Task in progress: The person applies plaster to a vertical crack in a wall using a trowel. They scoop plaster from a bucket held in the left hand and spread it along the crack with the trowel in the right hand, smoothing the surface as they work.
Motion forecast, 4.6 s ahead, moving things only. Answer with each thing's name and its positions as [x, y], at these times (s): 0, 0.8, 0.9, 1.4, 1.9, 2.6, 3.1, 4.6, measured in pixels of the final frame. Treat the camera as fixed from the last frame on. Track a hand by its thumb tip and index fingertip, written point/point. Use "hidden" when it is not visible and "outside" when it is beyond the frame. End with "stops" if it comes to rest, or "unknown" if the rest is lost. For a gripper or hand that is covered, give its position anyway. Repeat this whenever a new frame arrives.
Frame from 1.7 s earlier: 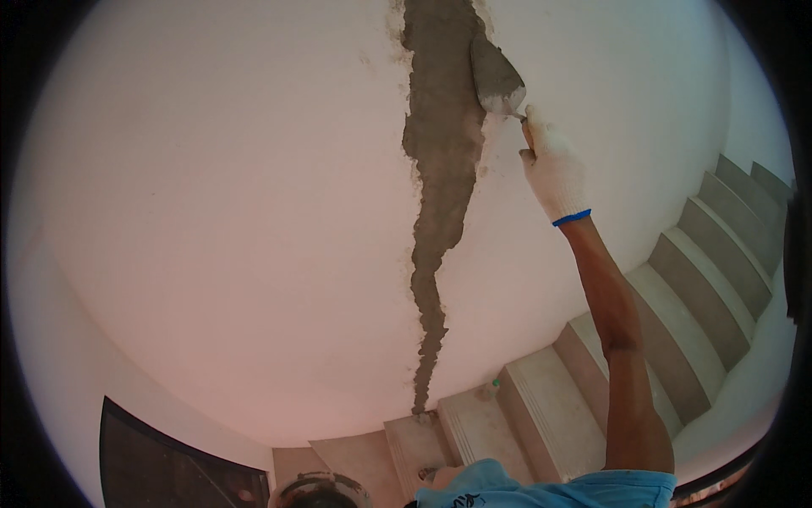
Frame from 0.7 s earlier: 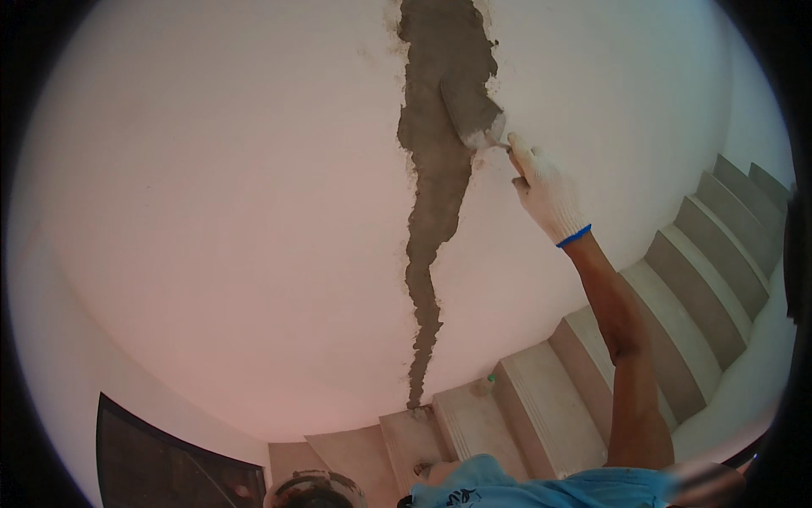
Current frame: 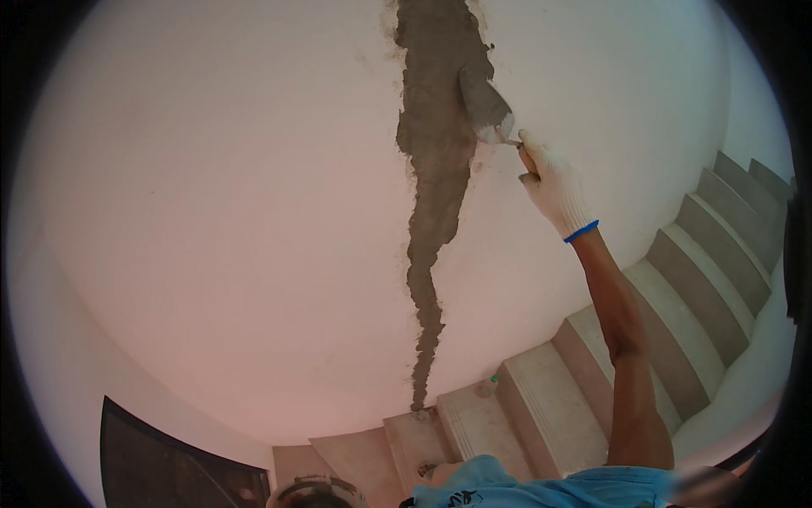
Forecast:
metal trowel with wooden handle: [490, 117] [499, 104] [505, 86] [453, 142] [459, 115] [440, 127] [457, 55] [407, 410]
left hand: outside outside outside outside outside outside outside [290, 504]/[275, 490]
right hand: [526, 174]/[525, 131] [531, 166]/[534, 123] [533, 147]/[539, 107] [499, 196]/[496, 149] [498, 175]/[496, 132] [484, 183]/[478, 144] [493, 115]/[493, 77] [441, 405]/[422, 393]

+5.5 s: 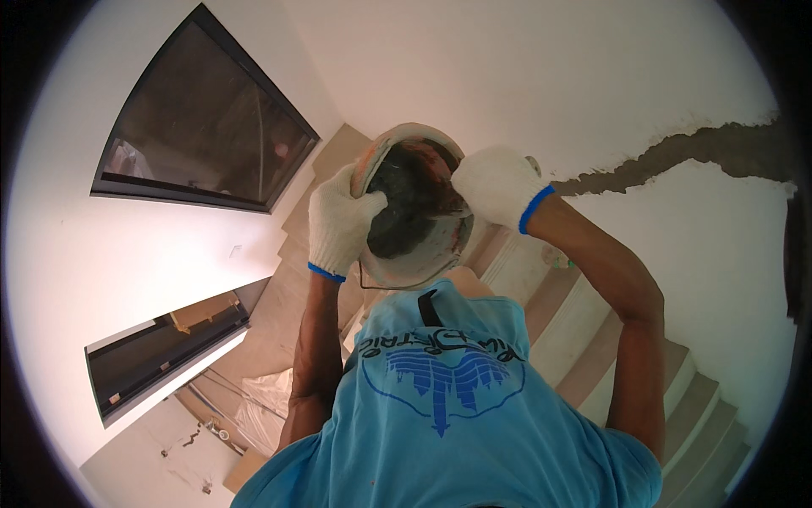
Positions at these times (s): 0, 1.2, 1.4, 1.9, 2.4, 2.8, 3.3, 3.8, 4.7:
metal trowel with wooden handle: [441, 201] [436, 234] [437, 215] [430, 228] [417, 237] [431, 228] [477, 212] [731, 215] hidden
round plaster bucket: [411, 206] [410, 216] [408, 217] [418, 219] [413, 219] [402, 216] [386, 210] [385, 195] [375, 181]
left hand: [379, 197]/[370, 167] [377, 203]/[368, 182] [373, 204]/[366, 188] [382, 205]/[376, 192] [381, 204]/[374, 193] [367, 205]/[359, 185] [344, 204]/[338, 190] [338, 197]/[337, 174] [313, 216]/[312, 202]
right hand: [481, 193]/[480, 190] [480, 225]/[477, 230] [481, 214]/[478, 218] [463, 218]/[459, 212] [451, 228]/[447, 224] [480, 222]/[474, 226] [511, 254]/[486, 243] [692, 252]/[674, 189] unknown

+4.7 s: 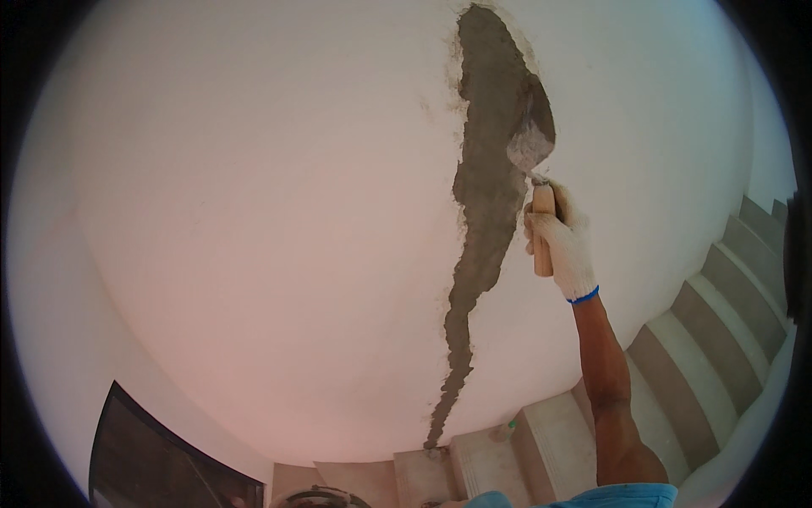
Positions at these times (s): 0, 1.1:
metal trowel with wooden handle: [532, 140] [510, 131]
right hand: [536, 216]/[534, 181] [537, 197]/[538, 152]

